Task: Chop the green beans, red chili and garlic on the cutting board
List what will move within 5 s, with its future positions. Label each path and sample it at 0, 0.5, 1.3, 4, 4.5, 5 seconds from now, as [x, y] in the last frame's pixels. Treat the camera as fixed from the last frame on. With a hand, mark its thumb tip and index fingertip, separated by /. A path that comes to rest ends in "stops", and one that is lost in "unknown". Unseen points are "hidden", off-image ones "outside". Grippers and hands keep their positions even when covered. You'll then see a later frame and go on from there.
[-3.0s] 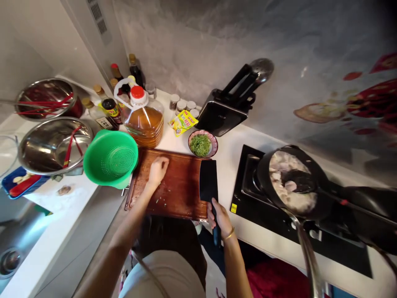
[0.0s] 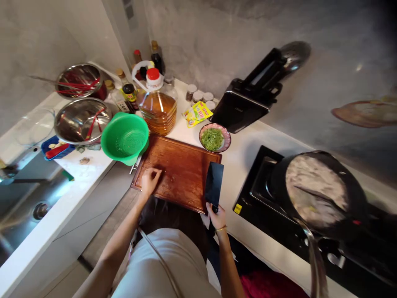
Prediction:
black cleaver: [214, 192] [207, 177] [176, 149] stops
green plastic colander: [125, 137] [124, 137] [27, 196] outside stops
left hand: [159, 171]/[158, 173] [114, 160]/[120, 164] [15, 221]/[18, 227] outside outside outside
right hand: [206, 203]/[209, 208] [201, 192]/[205, 196] [86, 164]/[91, 161] outside outside unknown

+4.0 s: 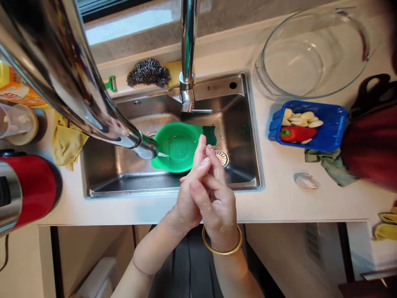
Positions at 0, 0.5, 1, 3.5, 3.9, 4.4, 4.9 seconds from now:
green plastic colander: [177, 147] [177, 147] [177, 147] [179, 152] [176, 152] [138, 150] [152, 159]
left hand: [206, 158]/[205, 136] [204, 160]/[198, 137] [202, 161]/[198, 136] [165, 145]/[166, 146] [159, 162]/[156, 163] [138, 175]/[137, 179] [144, 182]/[143, 187]
right hand: [193, 181]/[187, 169] [207, 171]/[202, 148] unknown

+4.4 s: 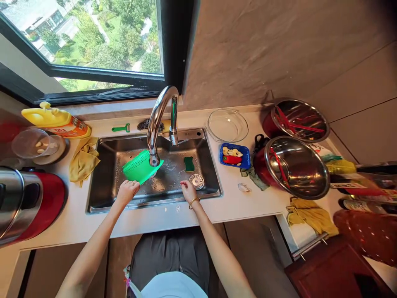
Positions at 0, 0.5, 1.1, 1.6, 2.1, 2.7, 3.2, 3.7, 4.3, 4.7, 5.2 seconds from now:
green plastic colander: [142, 167] [151, 173] [171, 184] [177, 194] [249, 219] [319, 225] [322, 194] [324, 171] [302, 174] stops
pair of red chopsticks: [279, 165] [279, 165] [279, 165] [279, 165] [279, 165] [280, 166] [281, 167] [359, 174] [303, 183] stops
left hand: [139, 186]/[137, 190] [144, 191]/[142, 196] [163, 207]/[161, 211] [167, 223]/[164, 227] [235, 254]/[230, 246] [317, 267]/[298, 247] unknown
right hand: [183, 185]/[180, 184] [183, 194]/[180, 187] [215, 207]/[217, 199] [214, 216]/[214, 206] [293, 294]/[290, 283] outside/[348, 290] [291, 183]/[292, 178] [377, 201]/[378, 187] [352, 212]/[349, 213] [279, 227]/[275, 221] [330, 295]/[322, 285]

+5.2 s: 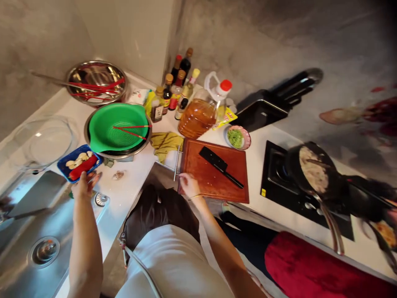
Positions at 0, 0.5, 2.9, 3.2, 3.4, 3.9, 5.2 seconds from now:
black cleaver: [220, 166] [220, 166] [220, 166] [220, 166] [220, 166] [227, 173] [235, 174]
blue plastic tray with garlic: [79, 163] [79, 163] hidden [136, 185] [166, 175] [184, 173] [164, 146]
large red chili pepper: [83, 168] [83, 168] hidden [140, 191] [169, 181] [186, 177] [202, 174]
right hand: [184, 179]/[180, 177] [248, 195]/[247, 195] [189, 191]/[184, 188] [217, 189]/[217, 181] [224, 186]/[225, 179] [230, 184]/[232, 182] [211, 168]/[212, 170]

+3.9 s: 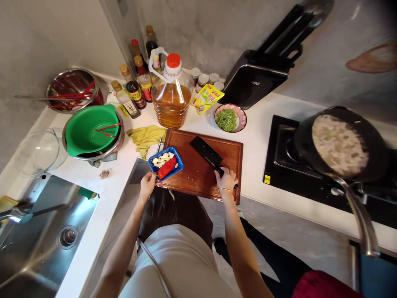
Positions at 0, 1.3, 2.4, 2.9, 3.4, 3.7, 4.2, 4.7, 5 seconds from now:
black cleaver: [212, 160] [214, 159] [214, 166] [200, 167] [206, 173] [208, 175] [207, 171] [201, 171] [199, 169]
blue plastic tray with garlic: [166, 164] [144, 139] stops
large red chili pepper: [167, 168] [184, 163] stops
left hand: [156, 172]/[156, 178] [135, 148]/[132, 152] [180, 171]/[186, 162] [160, 190]/[167, 177] [116, 180]/[129, 168] [180, 174]/[178, 167] [180, 169]/[186, 161] stops
right hand: [218, 172]/[221, 169] [187, 156]/[192, 158] [218, 169]/[218, 173] [205, 178]/[206, 182] [212, 183]/[211, 190] [216, 190]/[214, 196] [217, 183]/[214, 191] [206, 181]/[207, 187] [205, 183]/[204, 188]

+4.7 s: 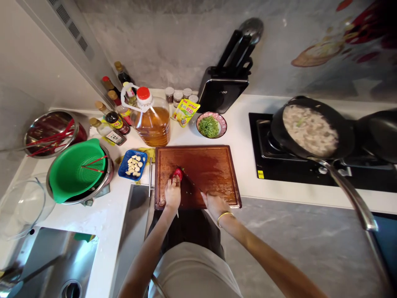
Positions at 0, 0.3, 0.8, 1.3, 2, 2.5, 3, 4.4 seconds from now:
black cleaver: [194, 185] [193, 183] [196, 182] [217, 187] [177, 180] [182, 183] [189, 183] [184, 182]
large red chili pepper: [176, 176] [177, 177] [177, 179] [171, 184] [171, 184] [174, 182] stops
left hand: [175, 186]/[178, 175] [174, 187]/[178, 176] [176, 188]/[177, 180] [190, 167]/[192, 164] [113, 200]/[110, 195] [172, 193]/[173, 184] stops
right hand: [202, 194]/[205, 199] [202, 195]/[203, 200] [207, 194]/[208, 200] [224, 201]/[217, 207] [189, 191]/[192, 194] [196, 196]/[200, 202] [198, 191]/[203, 202] [196, 194]/[204, 202]

